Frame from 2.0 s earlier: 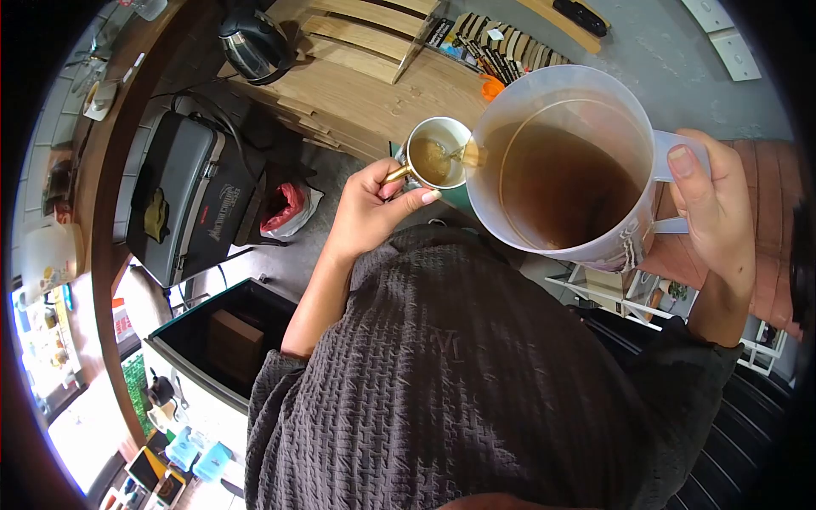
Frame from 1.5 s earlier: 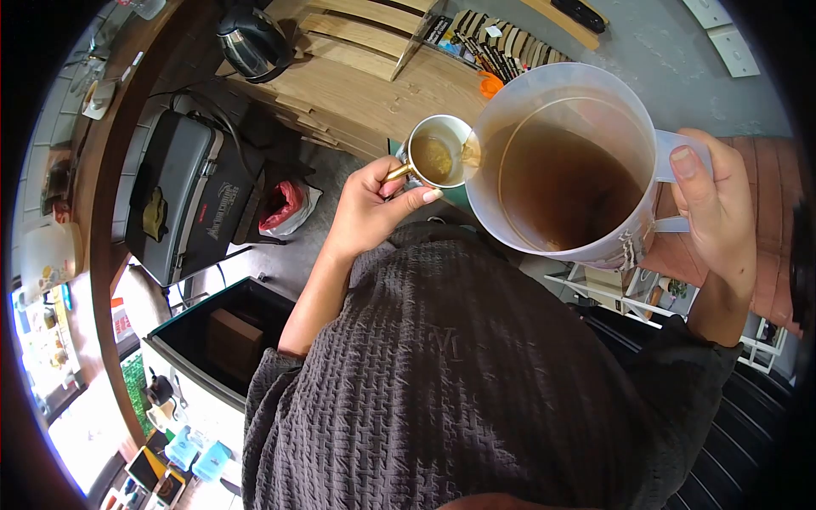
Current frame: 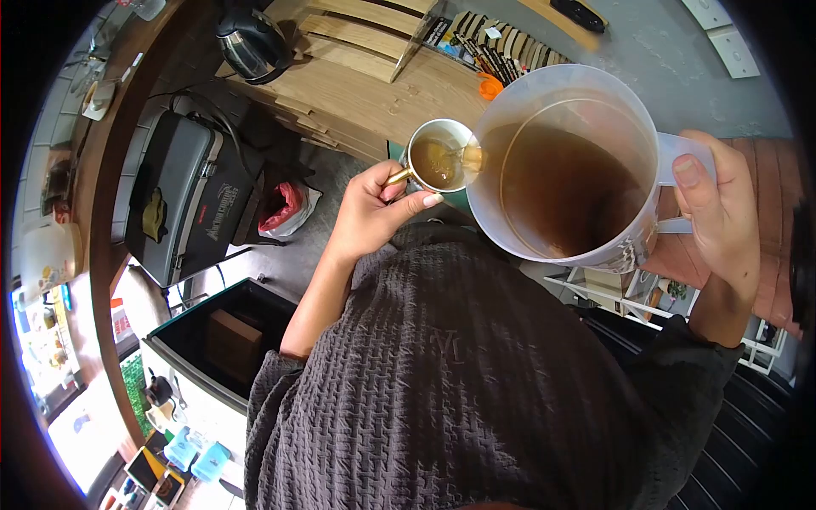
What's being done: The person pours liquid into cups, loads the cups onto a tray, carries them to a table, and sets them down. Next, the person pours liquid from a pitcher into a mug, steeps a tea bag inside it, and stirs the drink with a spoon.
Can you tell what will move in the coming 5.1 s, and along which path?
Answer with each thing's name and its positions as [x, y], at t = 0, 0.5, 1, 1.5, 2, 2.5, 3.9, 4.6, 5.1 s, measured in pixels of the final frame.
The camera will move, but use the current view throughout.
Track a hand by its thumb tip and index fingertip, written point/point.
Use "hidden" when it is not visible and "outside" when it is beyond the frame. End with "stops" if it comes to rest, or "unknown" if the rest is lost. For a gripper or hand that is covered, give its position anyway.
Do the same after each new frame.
translucent plastic pitcher with purple print: [567, 171] [564, 168] [563, 166] [560, 163] [556, 161] [549, 156] [477, 91] [485, 91] [492, 97]
white mug with dark band and gold handle: [442, 156] [439, 154] [439, 155] [438, 153] [434, 152] [428, 150] [311, 139] [323, 146] [230, 187]
left hand: [431, 200]/[388, 199] [431, 199]/[386, 200] [431, 196]/[384, 200] [427, 195]/[383, 200] [427, 195]/[380, 200] [422, 191]/[375, 197] [277, 168]/[299, 180] [288, 175]/[312, 173] [201, 220]/[224, 214]
right hand: [673, 159]/[659, 168] [672, 161]/[658, 162] [668, 158]/[655, 161] [662, 157]/[651, 160] [658, 148]/[649, 156] [652, 136]/[640, 145] [534, 108]/[524, 131] [536, 117]/[530, 122] [394, 105]/[406, 102]

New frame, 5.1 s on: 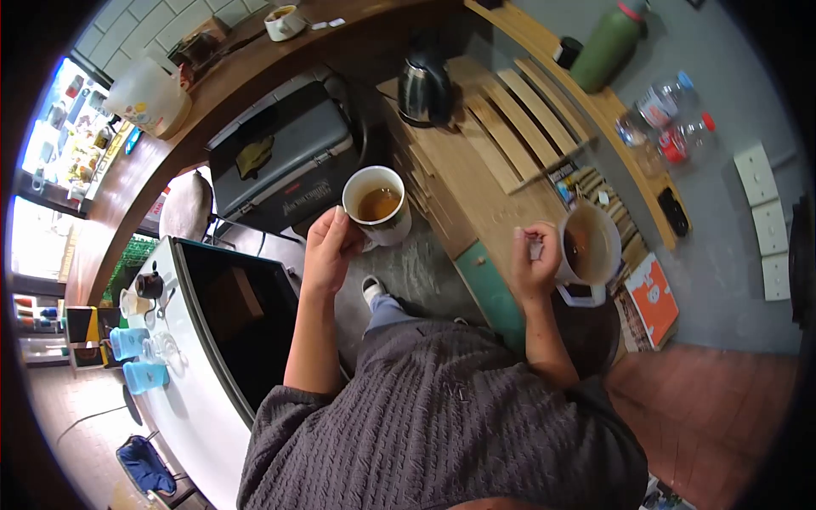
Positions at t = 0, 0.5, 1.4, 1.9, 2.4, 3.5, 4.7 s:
white mug with dark band and gold handle: [377, 205] [235, 126] [239, 46] stops
tea bag on a string: hidden hidden [274, 14] [272, 14] [266, 11] [219, 36] [209, 32]
left hand: [339, 210]/[357, 220] [210, 134]/[224, 139] [218, 51]/[223, 59] [220, 48]/[227, 56] [220, 52]/[227, 61] [220, 58]/[228, 70] [219, 58]/[228, 72]
right hand: [522, 231]/[532, 233] [343, 136]/[350, 135] [306, 19]/[309, 14] [293, 1]/[298, 4] outside [213, 5]/[213, 11] outside/[201, 6]

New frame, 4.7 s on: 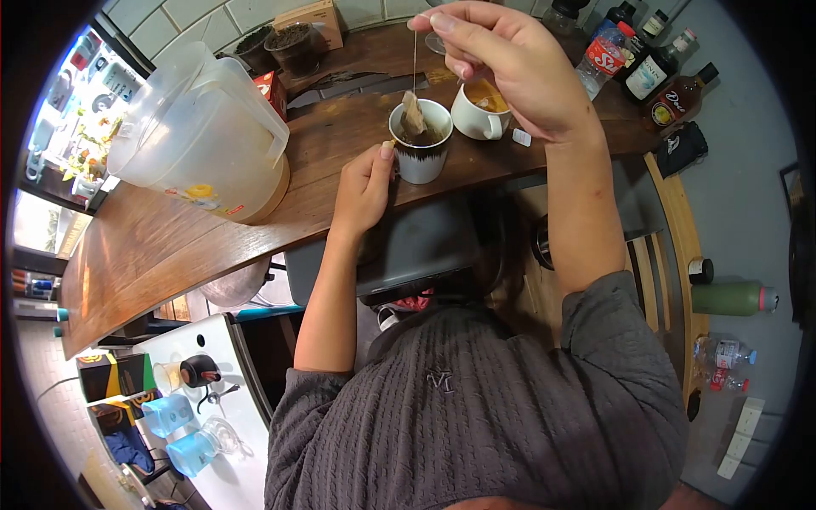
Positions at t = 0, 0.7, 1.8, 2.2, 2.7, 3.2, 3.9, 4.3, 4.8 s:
tea bag on a string: [412, 115] [417, 129] [427, 123] [420, 111] [424, 118] [408, 113] [416, 137] [424, 122] [428, 116]
right hand: [438, 15]/[416, 29] [432, 70]/[413, 79] [448, 39]/[419, 45] [461, 24]/[429, 31] [450, 36]/[421, 39] [435, 35]/[407, 39] [430, 72]/[411, 77] [450, 39]/[429, 49] [455, 19]/[434, 26]

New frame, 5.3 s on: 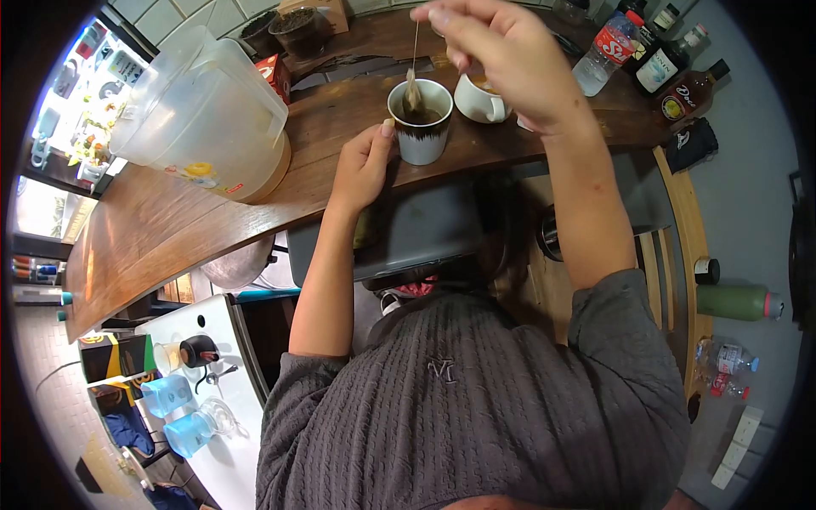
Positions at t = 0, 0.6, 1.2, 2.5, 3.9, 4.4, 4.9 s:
tea bag on a string: [413, 96] [425, 82] [443, 65] [490, 85] hidden hidden hidden
tea bag on a string: hidden [490, 86] [490, 86] hidden [504, 80] [463, 47] [420, 86]
right hand: [434, 18]/[415, 21] outside outside [521, 25]/[512, 28] [532, 7]/[516, 14] outside [446, 2]/[415, 6]

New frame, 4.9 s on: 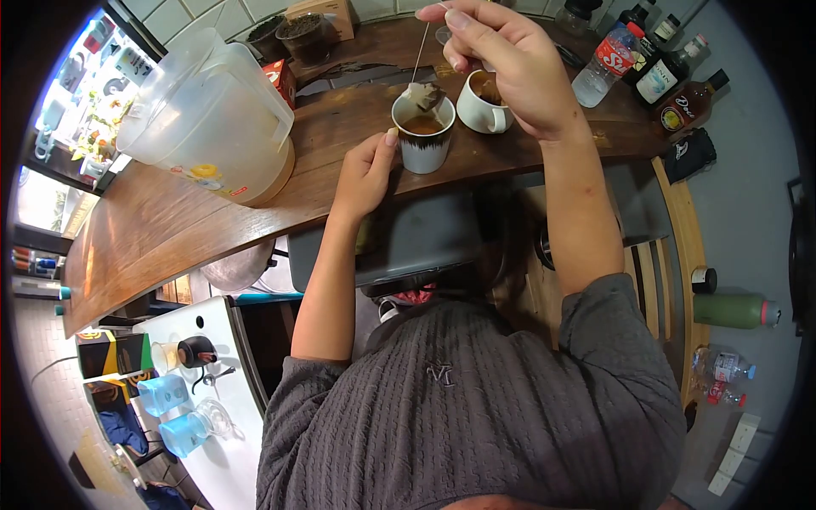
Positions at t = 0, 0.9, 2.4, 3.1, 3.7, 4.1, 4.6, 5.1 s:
right hand: [452, 15]/[422, 19] outside/[410, 5] outside outside outside outside outside [453, 0]/outside

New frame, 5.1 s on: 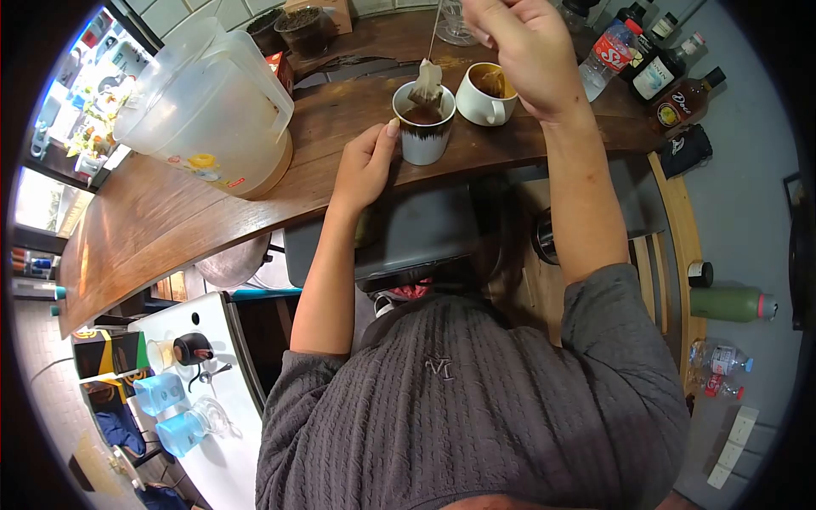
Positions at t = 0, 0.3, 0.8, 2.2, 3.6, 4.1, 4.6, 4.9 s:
white mug with dark band and gold handle: [423, 125] [423, 124] [424, 123] [446, 160] outside outside [255, 494] [251, 493]
tea bag on a string: [426, 87] [428, 89] [486, 46] [507, 88] hidden hidden hidden hidden
long metal spoon: [216, 372] [216, 372] [216, 372] [216, 372] [216, 372] [214, 374] [218, 377] [224, 412]
left hand: [392, 126]/[395, 151] [392, 127]/[394, 151] [393, 127]/[394, 153] [400, 179]/[410, 197] outside outside [265, 506]/[275, 504] [261, 505]/[272, 503]
right hand: outside outside outside [457, 198]/[468, 128] [291, 474]/[280, 460] [222, 383]/[220, 366] [225, 385]/[228, 375] [210, 410]/[216, 408]

